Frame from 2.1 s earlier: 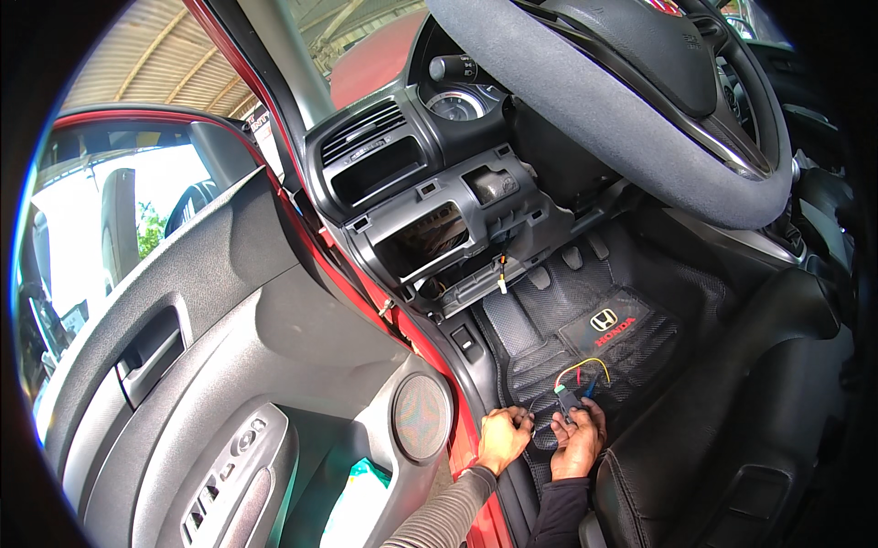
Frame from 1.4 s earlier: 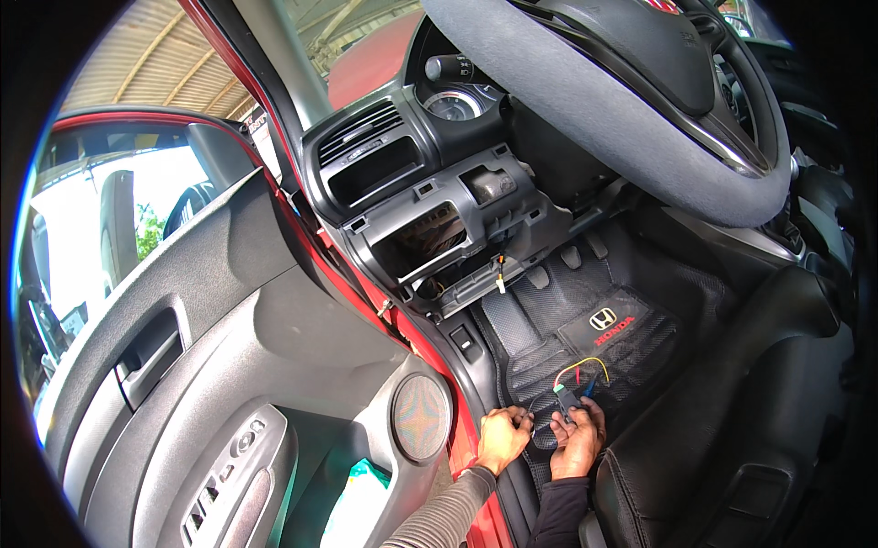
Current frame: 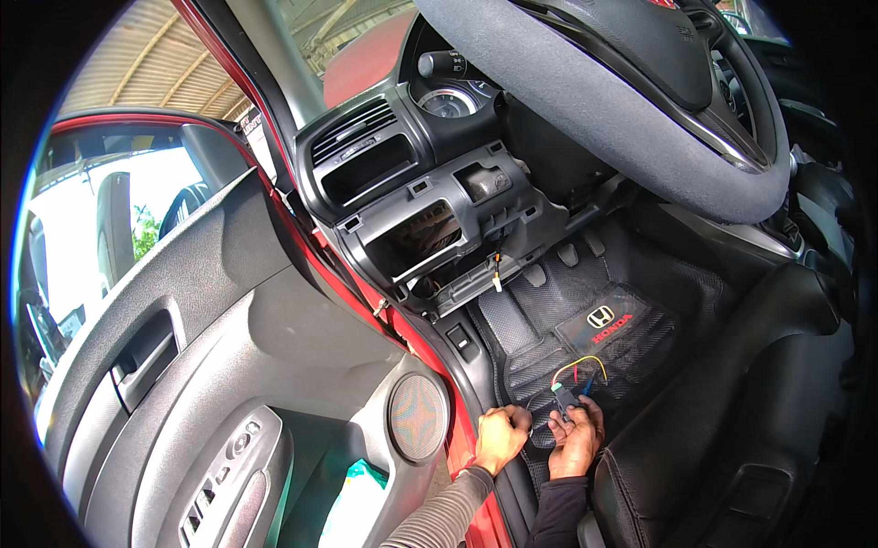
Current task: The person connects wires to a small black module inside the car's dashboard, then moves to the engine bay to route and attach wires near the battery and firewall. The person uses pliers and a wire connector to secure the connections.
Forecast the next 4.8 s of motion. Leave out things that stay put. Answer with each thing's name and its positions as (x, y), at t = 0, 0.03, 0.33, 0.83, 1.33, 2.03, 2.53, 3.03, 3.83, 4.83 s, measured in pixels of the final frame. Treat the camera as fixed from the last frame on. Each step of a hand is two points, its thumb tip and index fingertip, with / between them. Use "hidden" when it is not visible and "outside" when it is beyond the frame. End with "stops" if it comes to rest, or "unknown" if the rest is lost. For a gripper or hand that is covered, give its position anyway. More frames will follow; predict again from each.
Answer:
left hand: (526, 417)/(523, 413) (526, 417)/(523, 413) (525, 417)/(523, 413) (525, 418)/(523, 415) (526, 417)/(522, 412) (524, 418)/(523, 414) (525, 418)/(523, 413) (524, 418)/(524, 414) (522, 417)/(523, 413) (498, 398)/(502, 391)

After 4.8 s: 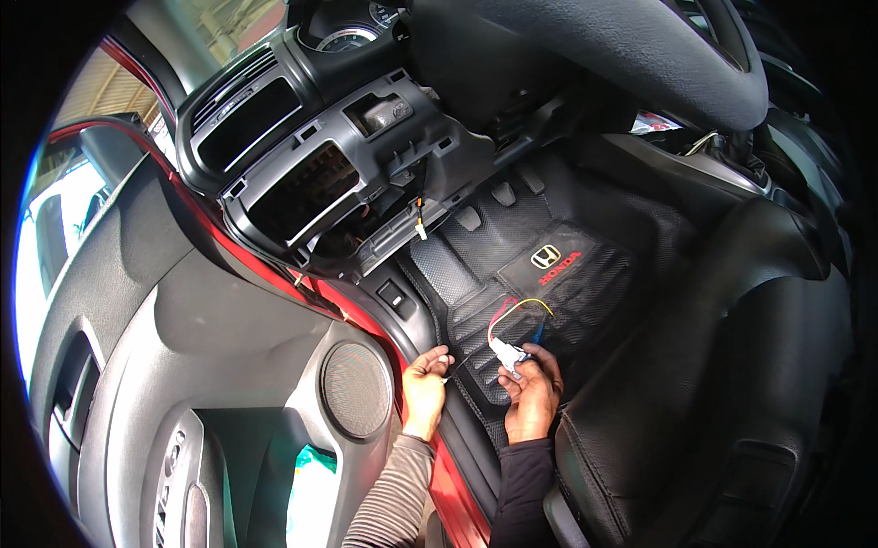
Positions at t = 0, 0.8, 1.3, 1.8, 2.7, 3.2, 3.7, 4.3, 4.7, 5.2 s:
small black switch module with colored wires: (508, 355) (494, 364) stops
left hand: (443, 356)/(447, 347) (470, 299)/(473, 301) (415, 305)/(417, 300) (411, 277)/(417, 271) (403, 284)/(409, 283) (412, 281)/(414, 277) (413, 280)/(414, 286) stops
right hand: (522, 362)/(526, 346) (514, 368)/(512, 350) stops

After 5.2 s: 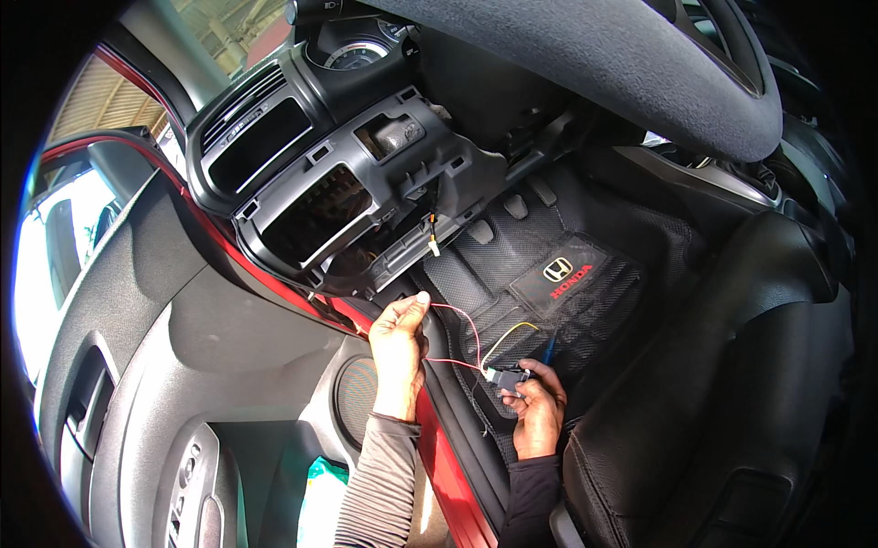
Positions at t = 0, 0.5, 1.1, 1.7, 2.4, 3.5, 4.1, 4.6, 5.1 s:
left hand: (423, 296)/(421, 302) (422, 297)/(422, 299) (418, 295)/(423, 293) (415, 296)/(421, 293) (392, 310)/(398, 314) (364, 322)/(378, 311) (415, 322)/(432, 317) (409, 336)/(422, 340) (420, 301)/(443, 308)

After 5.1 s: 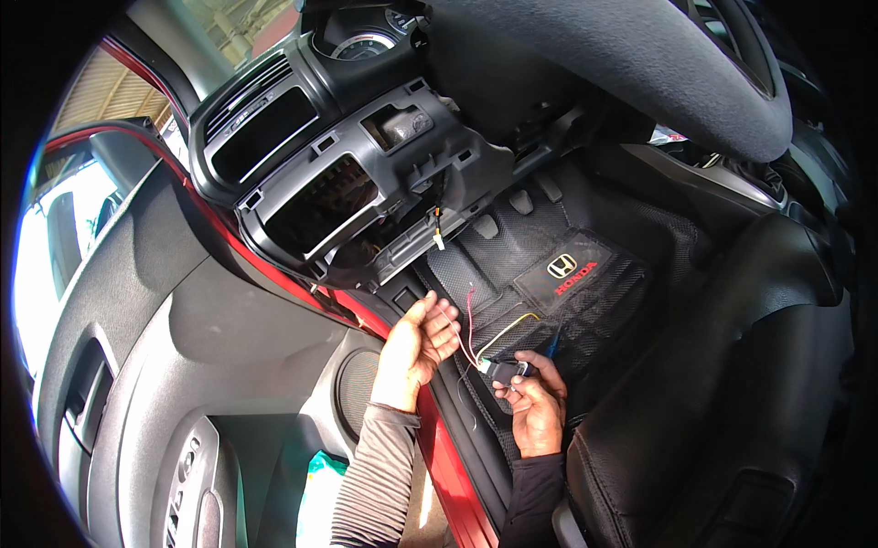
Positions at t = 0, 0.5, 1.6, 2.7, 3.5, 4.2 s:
left hand: (424, 295)/(447, 303) (410, 289)/(418, 280) (404, 289)/(365, 262) (415, 310)/(331, 249) (413, 319)/(390, 281) (393, 305)/(367, 270)

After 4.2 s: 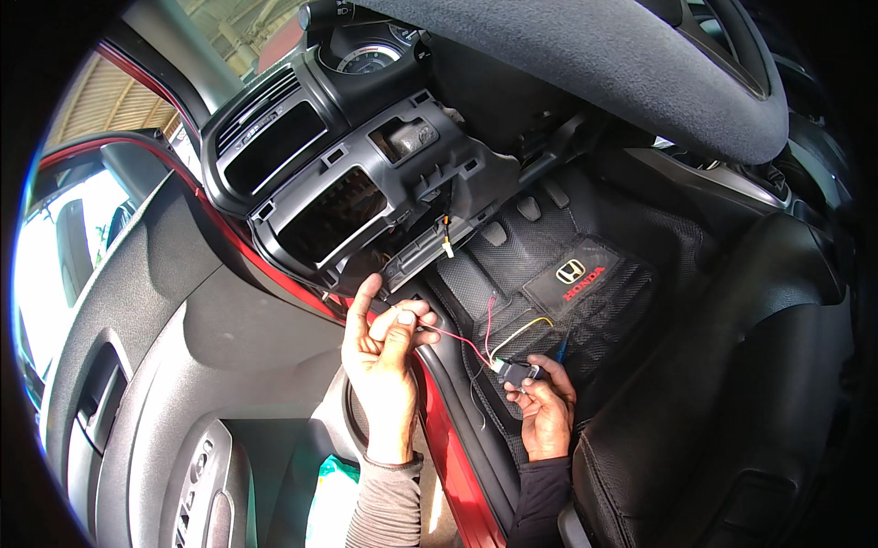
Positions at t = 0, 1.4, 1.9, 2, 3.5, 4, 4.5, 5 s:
left hand: (403, 312)/(377, 278) (392, 314)/(355, 279) (395, 324)/(358, 286) (399, 327)/(364, 288) (485, 302)/(487, 295) (428, 279)/(413, 257) (421, 268)/(372, 243) (421, 272)/(374, 248)

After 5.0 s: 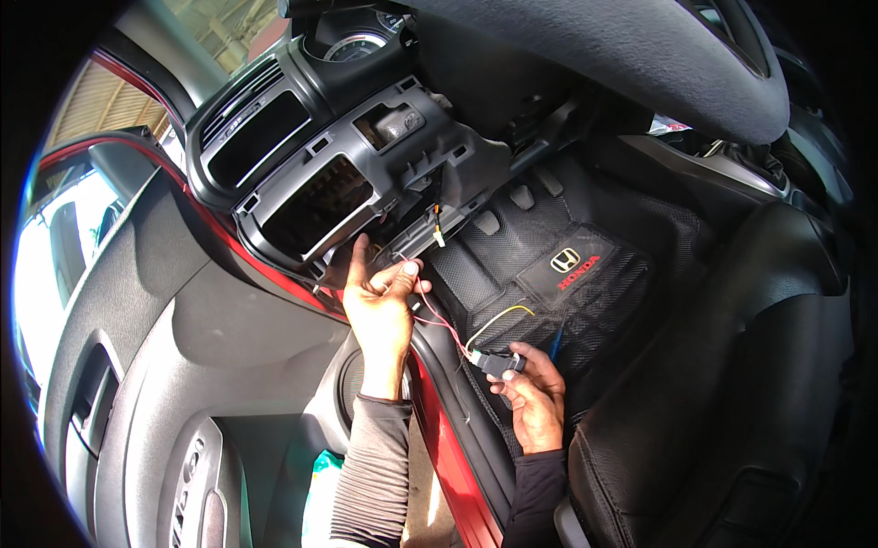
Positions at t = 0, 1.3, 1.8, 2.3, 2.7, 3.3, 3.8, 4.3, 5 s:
left hand: (411, 262)/(364, 239) (412, 251)/(375, 231) (409, 252)/(373, 233) (405, 256)/(375, 236) (405, 265)/(380, 239) (404, 294)/(387, 267) (397, 343)/(378, 323) (413, 351)/(407, 340) (489, 394)/(481, 381)
right hand: (508, 373)/(510, 345) (513, 395)/(509, 355) (515, 394)/(513, 350) (506, 393)/(503, 347) (496, 395)/(499, 349) (500, 391)/(506, 347) (513, 388)/(514, 345) (513, 386)/(514, 346) (510, 394)/(503, 350)

